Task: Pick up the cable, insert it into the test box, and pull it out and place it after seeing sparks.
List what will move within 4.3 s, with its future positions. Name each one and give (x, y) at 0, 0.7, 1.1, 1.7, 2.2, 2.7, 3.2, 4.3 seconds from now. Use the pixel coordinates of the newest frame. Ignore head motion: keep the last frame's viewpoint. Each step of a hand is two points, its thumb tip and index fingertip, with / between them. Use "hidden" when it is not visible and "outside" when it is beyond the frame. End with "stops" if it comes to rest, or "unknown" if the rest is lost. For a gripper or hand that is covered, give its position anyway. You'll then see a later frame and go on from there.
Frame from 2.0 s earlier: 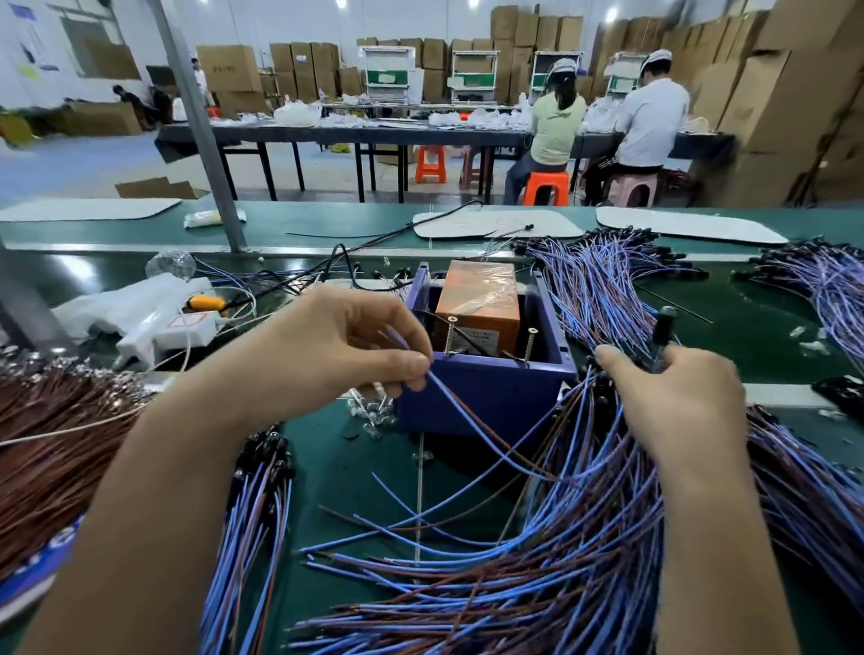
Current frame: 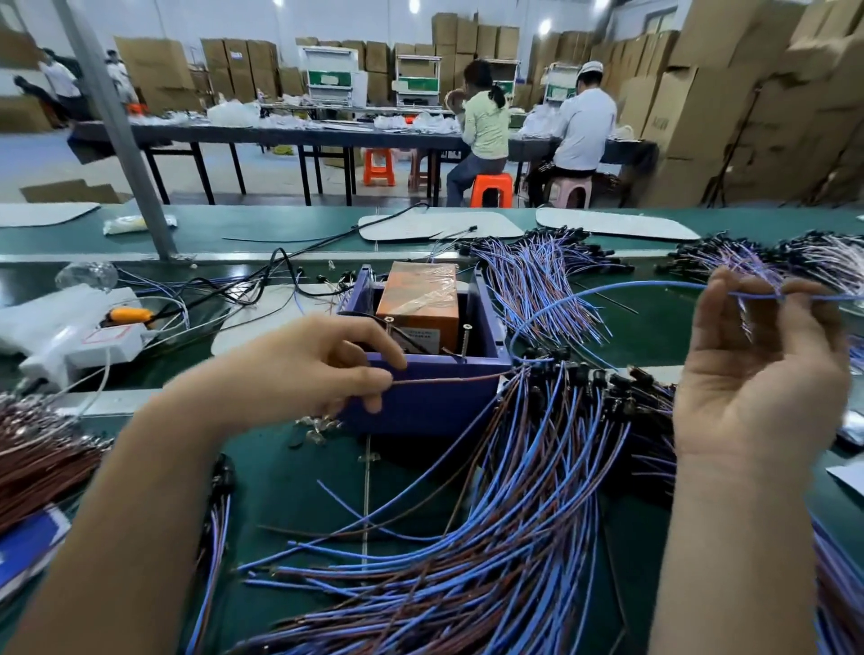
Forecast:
blue and brown cable with black socket: (517, 344) (457, 457) (435, 471) (430, 477) (427, 479) (455, 503) hidden hidden
left hand: (391, 377)/(407, 369) (212, 295)/(239, 271) (205, 235)/(208, 199) (370, 354)/(373, 374) (368, 372)/(368, 390) (371, 410)/(366, 431) (246, 391)/(233, 401) (205, 467)/(267, 436)
right hand: (773, 292)/(785, 284) (512, 382)/(504, 399) (475, 389)/(465, 409) (474, 392)/(458, 413) (476, 392)/(461, 413) (428, 431)/(417, 457) (374, 408)/(375, 441) (401, 415)/(382, 430)

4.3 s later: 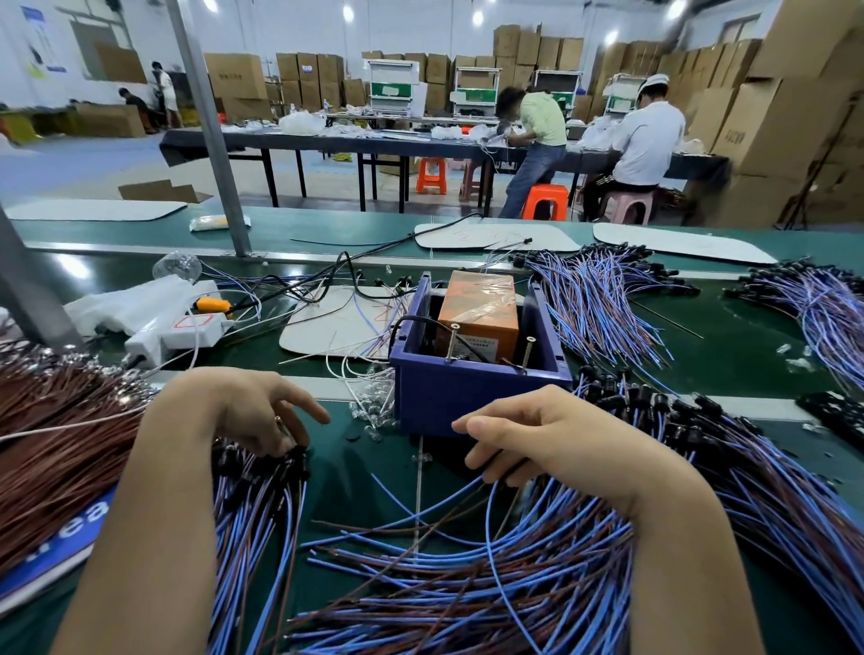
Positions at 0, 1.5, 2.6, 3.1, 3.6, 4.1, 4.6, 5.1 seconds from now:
blue and brown cable with black socket: hidden (564, 454) (497, 500) (508, 494) (500, 489) (482, 485) (481, 486) (466, 507)
left hand: (275, 448)/(330, 426) (526, 493)/(518, 484) (457, 388)/(461, 380) (488, 360)/(490, 361) (492, 350)/(486, 352) (442, 357)/(440, 375) (438, 356)/(438, 373) (347, 355)/(348, 382)
right hand: (465, 419)/(444, 431) (606, 374)/(626, 362) (472, 389)/(465, 365) (479, 374)/(489, 370) (497, 367)/(508, 368) (553, 373)/(551, 379) (554, 372)/(551, 380) (491, 390)/(482, 453)

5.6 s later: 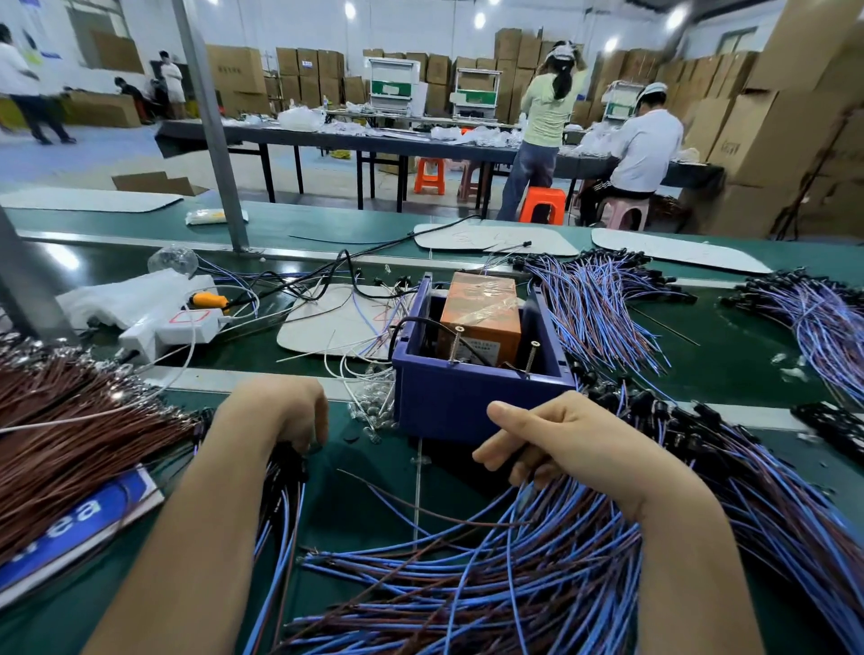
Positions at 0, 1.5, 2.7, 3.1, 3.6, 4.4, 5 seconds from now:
blue and brown cable with black socket: hidden (553, 452) (532, 481) (520, 486) (513, 488) (510, 500) hidden
left hand: (298, 446)/(325, 445) (438, 391)/(446, 399) (493, 339)/(505, 347) (471, 330)/(484, 354) (431, 363)/(440, 384) (425, 405)/(444, 427) (290, 436)/(305, 429)
right hand: (488, 401)/(468, 458) (577, 346)/(622, 308) (525, 360)/(514, 393) (528, 365)/(518, 412) (516, 377)/(517, 424) (483, 393)/(490, 451) (449, 431)/(433, 471)

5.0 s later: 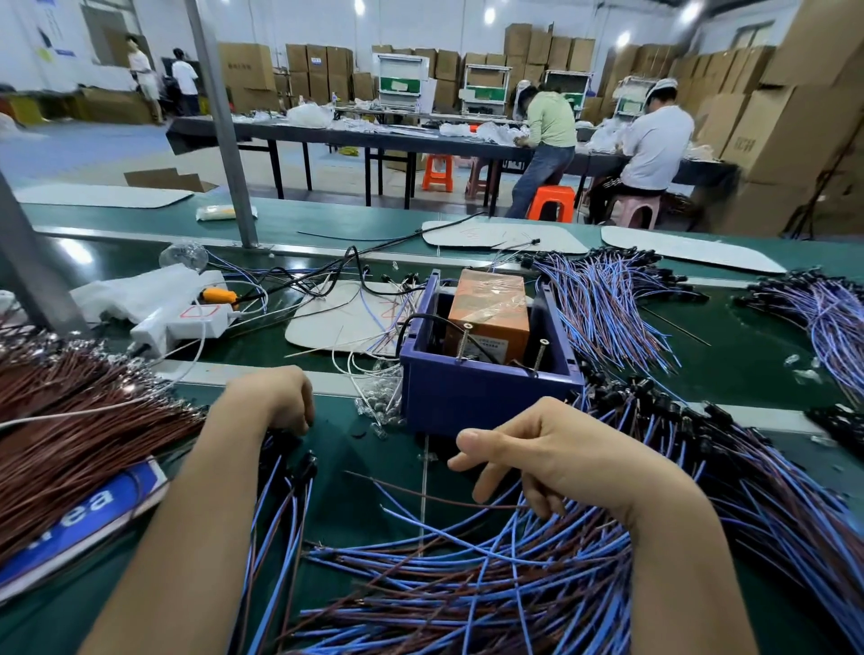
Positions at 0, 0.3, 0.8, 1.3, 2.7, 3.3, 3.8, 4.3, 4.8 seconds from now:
blue and brown cable with black socket: hidden (270, 485) (344, 441) (526, 415) (535, 470) (517, 480) (529, 484) (531, 485) hidden
left hand: (298, 431)/(312, 424) (294, 427)/(310, 410) (420, 313)/(440, 285) (487, 417)/(517, 403) (494, 346)/(493, 342) (458, 361)/(455, 388) (455, 361)/(455, 381) (458, 358)/(458, 380) (316, 385)/(319, 383)
right hand: (457, 429)/(440, 468) (456, 430)/(442, 462) (456, 379)/(442, 360) (602, 321)/(568, 352) (485, 365)/(485, 365) (533, 368)/(527, 380) (565, 385)/(556, 400) (571, 388)/(557, 398) (453, 448)/(461, 483)

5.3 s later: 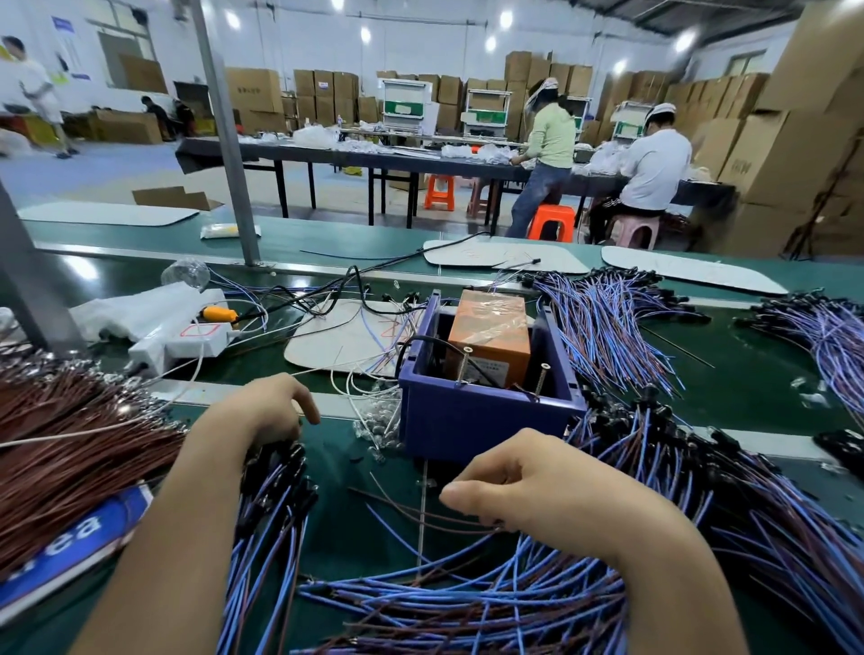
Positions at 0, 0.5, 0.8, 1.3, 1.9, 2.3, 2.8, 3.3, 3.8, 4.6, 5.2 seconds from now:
blue and brown cable with black socket: hidden hidden (265, 506) (276, 487) (359, 480) (561, 416) (549, 487) (563, 476) (544, 468) (537, 470) (534, 470)
left hand: (290, 431)/(318, 425) (309, 416)/(340, 416) (304, 437)/(325, 430) (322, 390)/(336, 377) (511, 357)/(530, 301) (445, 405)/(453, 416) (457, 402)/(459, 410) (493, 382)/(486, 374) (466, 388)/(467, 402) stops
right hand: (434, 480)/(434, 499) (436, 477)/(431, 483) (440, 477)/(435, 479) (461, 446)/(444, 447) (449, 370)/(436, 382) (713, 362)/(681, 360) (642, 369)/(682, 347) (496, 386)/(492, 389) (561, 405)/(557, 426) (535, 400)/(532, 421) (543, 401)/(538, 421)

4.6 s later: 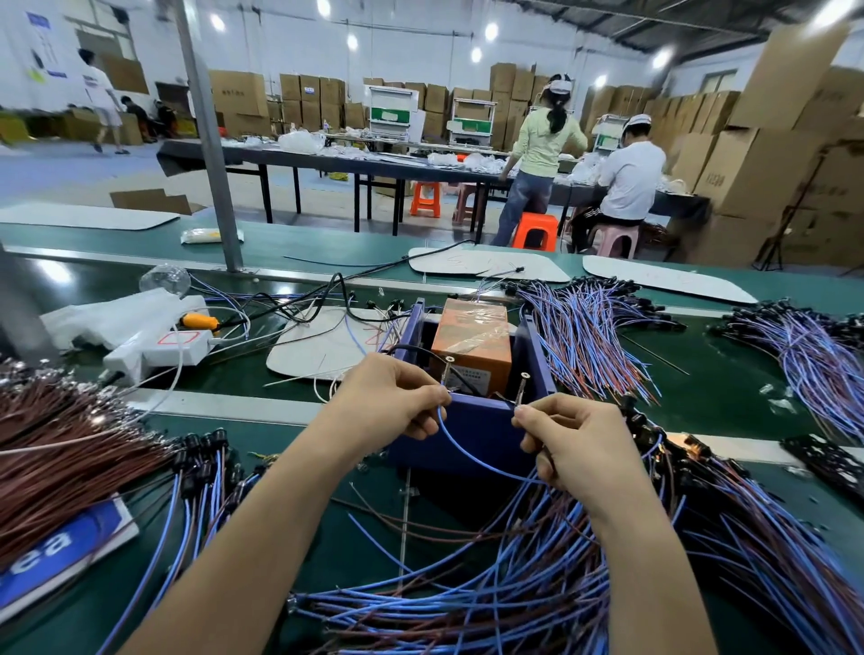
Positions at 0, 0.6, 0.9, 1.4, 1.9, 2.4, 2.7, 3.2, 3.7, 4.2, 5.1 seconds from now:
blue and brown cable with black socket: (517, 477) (514, 477) (502, 492) hidden hidden hidden hidden hidden hidden hidden hidden
blue and brown cable with black socket: hidden hidden hidden hidden (251, 476) (275, 493) (275, 493) (275, 493) (275, 493) (275, 493) hidden
blue and brown cable with black socket: hidden hidden hidden hidden hidden hidden hidden (228, 526) (138, 589) (532, 477) (544, 499)
left hand: (444, 393)/(448, 409) (447, 393)/(448, 408) (472, 399)/(478, 413) (238, 443)/(235, 438) (328, 352)/(350, 335) (271, 444)/(278, 436) (247, 445)/(270, 432) (258, 440)/(282, 428) (503, 371)/(498, 330) (381, 416)/(388, 432) (486, 385)/(492, 389)
right hand: (515, 408)/(513, 429) (522, 409)/(518, 429) (478, 439)/(474, 464) (455, 487)/(443, 500) (439, 439)/(429, 440) (411, 444)/(402, 449) (415, 444)/(403, 451) (405, 445)/(393, 452) (443, 372)/(427, 383) (659, 402)/(649, 396) (488, 395)/(487, 396)

